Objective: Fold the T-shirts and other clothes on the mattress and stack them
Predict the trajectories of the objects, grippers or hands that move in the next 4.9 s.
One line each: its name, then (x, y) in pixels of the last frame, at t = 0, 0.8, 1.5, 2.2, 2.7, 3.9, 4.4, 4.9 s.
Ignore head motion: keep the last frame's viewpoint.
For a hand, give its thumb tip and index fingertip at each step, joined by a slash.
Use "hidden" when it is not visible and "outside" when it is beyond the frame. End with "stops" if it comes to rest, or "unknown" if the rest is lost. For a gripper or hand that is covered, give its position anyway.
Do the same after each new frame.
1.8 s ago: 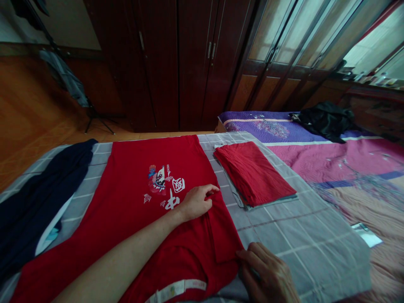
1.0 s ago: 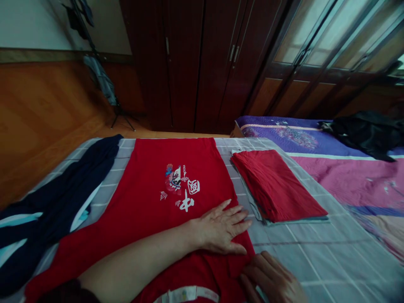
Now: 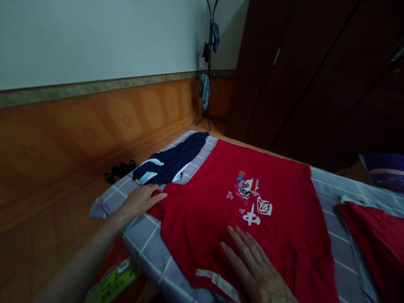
red T-shirt with white print: (243, 215) (247, 213) (249, 213) (249, 215) (250, 215) (239, 225) (242, 221) (242, 223)
left hand: (167, 194)/(162, 195) (166, 196)/(165, 188) (185, 207)/(201, 193) (183, 203)/(187, 195) (195, 208)/(199, 192) (167, 241)/(195, 238) (173, 227)/(192, 230) unknown
right hand: (231, 301)/(222, 250) (202, 276)/(201, 281) (200, 282)/(199, 280) (200, 285)/(199, 282) (200, 283)/(199, 281) outside outside unknown

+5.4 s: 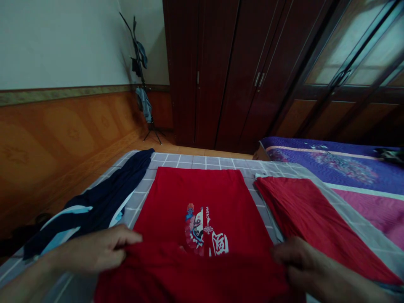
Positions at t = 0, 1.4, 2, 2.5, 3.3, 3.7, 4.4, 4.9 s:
red T-shirt with white print: (199, 236) (203, 202) (203, 203) (204, 205) (200, 198) (199, 200) (195, 199) (195, 199)
right hand: (287, 273)/(286, 284) (237, 173)/(233, 174) (237, 175)/(234, 176) (238, 174)/(236, 175) (224, 198)/(219, 193) (269, 234)/(264, 222) (256, 228)/(247, 221) (229, 239)/(224, 243)

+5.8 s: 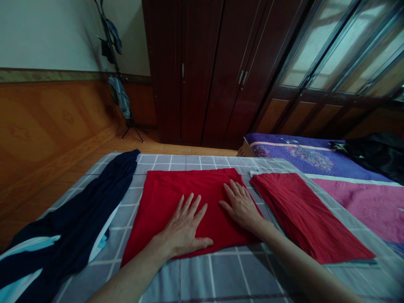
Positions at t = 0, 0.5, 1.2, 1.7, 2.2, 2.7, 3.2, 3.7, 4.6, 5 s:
left hand: (212, 244)/(208, 205) (213, 243)/(208, 206) (213, 236)/(206, 203) (193, 196)/(189, 183) (189, 192)/(184, 177) (173, 189)/(169, 175) (164, 183)/(157, 171) (165, 205)/(160, 188) (186, 251)/(181, 201) (199, 250)/(188, 204)
right hand: (220, 203)/(223, 186) (214, 189)/(215, 175) (203, 193)/(206, 181) stops

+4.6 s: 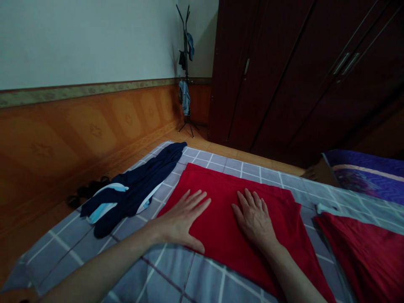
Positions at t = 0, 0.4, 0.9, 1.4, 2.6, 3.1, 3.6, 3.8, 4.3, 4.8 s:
left hand: (200, 251)/(208, 201) (213, 259)/(215, 207) (212, 263)/(215, 209) unknown
right hand: (236, 205)/(239, 193) (215, 222)/(220, 199) (212, 246)/(219, 211) (263, 262)/(278, 235) (239, 254)/(246, 226) (224, 260)/(222, 229) (245, 265)/(241, 228) (236, 262)/(231, 230) (238, 264)/(232, 231) (242, 260)/(231, 230)

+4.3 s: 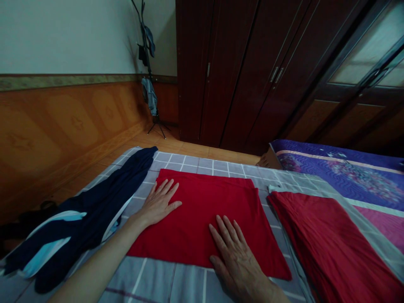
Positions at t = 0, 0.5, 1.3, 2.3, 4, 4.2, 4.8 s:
red T-shirt with white print: (205, 217) (205, 216) (203, 217) (170, 209) (170, 217) stops
left hand: (179, 202)/(178, 185) (181, 239)/(183, 207) (162, 218)/(166, 202) (142, 194)/(146, 186) (148, 207)/(156, 195) (148, 205)/(156, 196) (144, 208)/(154, 202)
right hand: (216, 256)/(209, 228) (219, 251)/(208, 227) (263, 231)/(263, 227) (149, 218)/(146, 200) (156, 172)/(166, 174) unknown

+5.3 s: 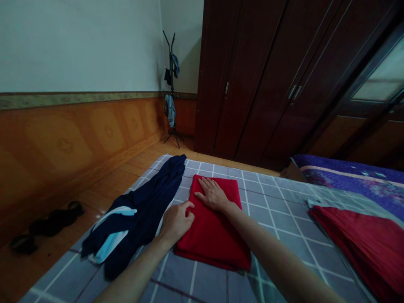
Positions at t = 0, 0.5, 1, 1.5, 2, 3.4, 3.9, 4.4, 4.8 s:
left hand: (188, 213)/(194, 207) (198, 226)/(213, 212) (213, 236)/(219, 215) (215, 249)/(213, 214) (218, 254)/(214, 221) (212, 238)/(210, 216) (212, 239)/(210, 215) (215, 243)/(211, 216) (212, 245)/(218, 223)
right hand: (197, 192)/(200, 179) (206, 207)/(206, 192) (210, 205)/(209, 189) (216, 201)/(219, 186) (200, 204)/(199, 190) (243, 255)/(232, 235) (255, 274)/(239, 239) (260, 295)/(236, 265) (237, 278)/(230, 278)

